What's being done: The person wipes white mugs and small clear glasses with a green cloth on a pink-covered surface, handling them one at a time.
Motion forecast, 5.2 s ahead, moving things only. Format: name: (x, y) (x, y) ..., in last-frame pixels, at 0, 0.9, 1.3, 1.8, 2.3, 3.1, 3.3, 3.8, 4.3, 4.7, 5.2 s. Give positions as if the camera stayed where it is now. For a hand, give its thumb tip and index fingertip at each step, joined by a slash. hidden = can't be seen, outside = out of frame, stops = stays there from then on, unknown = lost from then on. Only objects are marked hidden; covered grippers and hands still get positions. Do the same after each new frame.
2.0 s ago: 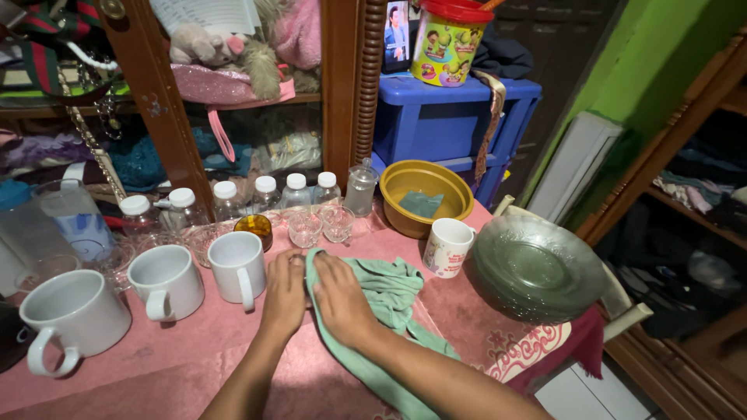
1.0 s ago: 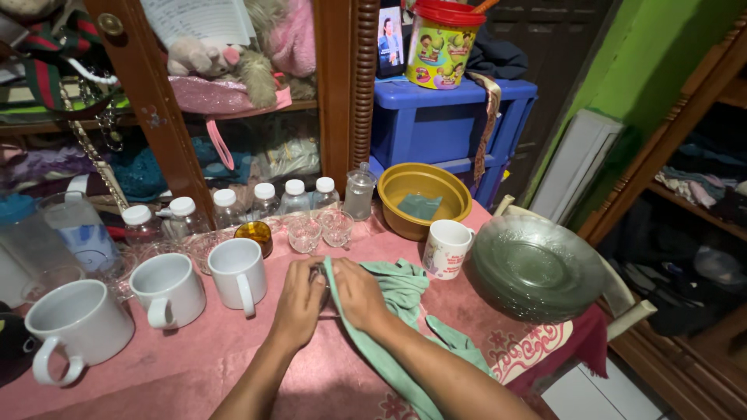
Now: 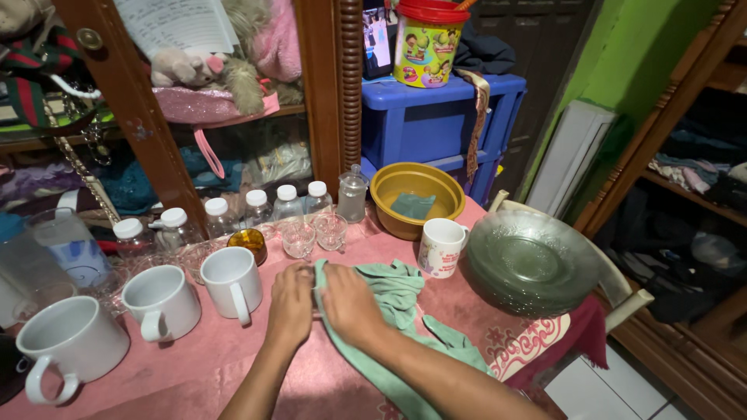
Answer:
green cloth: (391, 322) (393, 326) (386, 338) (386, 340) (380, 345) (380, 330) (379, 345) (388, 328) (375, 342) (387, 325) (374, 343)
left hand: (306, 276)/(304, 266) (303, 276)/(307, 269) (301, 277)/(305, 268) (319, 283)/(316, 267) (298, 276)/(302, 269) (303, 281)/(303, 266) (322, 293)/(315, 266) (304, 282)/(306, 264) (317, 293)/(318, 264) (310, 278)/(309, 269) (314, 292)/(317, 264)
right hand: (326, 285)/(325, 268) (322, 295)/(317, 265) (346, 281)/(329, 268) (338, 263)/(334, 269) (339, 282)/(335, 256) (317, 283)/(314, 265) (331, 275)/(332, 272) (313, 292)/(318, 264) (324, 287)/(328, 280) (317, 289)/(320, 261) (329, 288)/(329, 273)

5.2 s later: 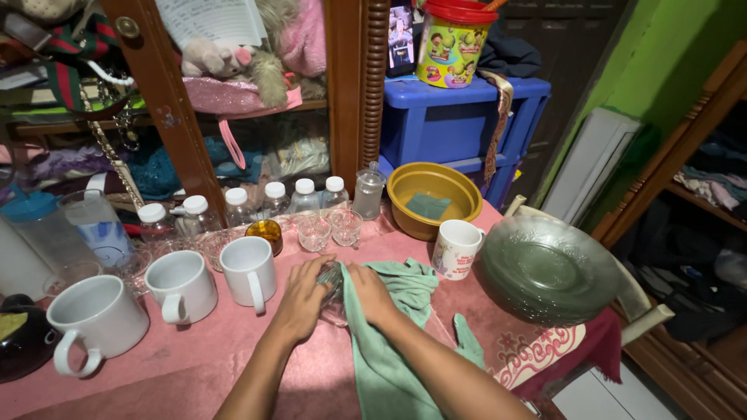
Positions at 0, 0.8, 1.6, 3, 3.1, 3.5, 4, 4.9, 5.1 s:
green cloth: (385, 338) (389, 333) (399, 319) (387, 335) (388, 333) (405, 315) (390, 334) (403, 315) (397, 319)
small clear glass: (334, 292) (330, 287) (326, 277) (335, 282) (334, 282) (334, 281) (334, 280) (315, 274) (323, 273)
left hand: (329, 285)/(332, 257) (328, 283)/(329, 264) (322, 275)/(324, 257) (338, 288)/(334, 264) (337, 292)/(335, 263) (320, 272)/(328, 267) (335, 274)/(333, 261) (296, 260)/(320, 255) (307, 259)/(321, 251)
right hand: (342, 281)/(342, 267) (340, 278)/(342, 274) (335, 268)/(335, 270) (353, 260)/(344, 265) (347, 264)/(340, 263) (333, 280)/(340, 255) (350, 261)/(348, 267) (314, 301)/(321, 257) (330, 281)/(343, 247)

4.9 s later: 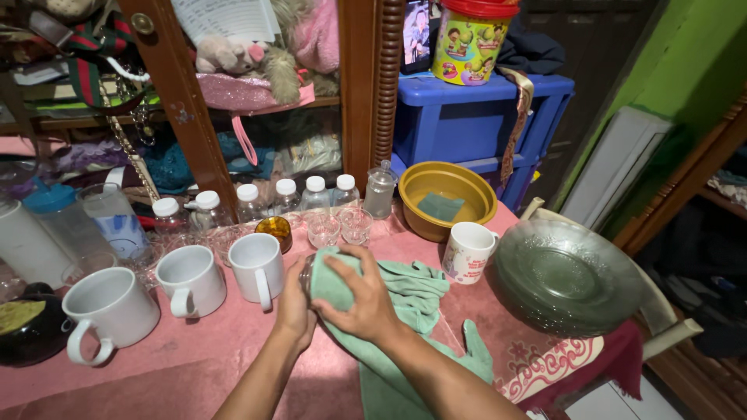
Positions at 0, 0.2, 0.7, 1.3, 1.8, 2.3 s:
green cloth: (406, 324) (400, 327) (386, 340) (394, 346) (399, 342) (402, 342)
small clear glass: (317, 278) (326, 277) (335, 277) (333, 285) (340, 263) (340, 244)
left hand: (299, 262)/(323, 258) (309, 262)/(324, 253) (341, 287)/(321, 247) (347, 288)/(328, 255) (359, 278)/(345, 241) (354, 261)/(343, 232)
right hand: (314, 306)/(322, 262) (331, 285)/(346, 251) (367, 258)/(343, 269) (360, 269)/(373, 281) (370, 270)/(388, 277) (372, 271)/(388, 277)

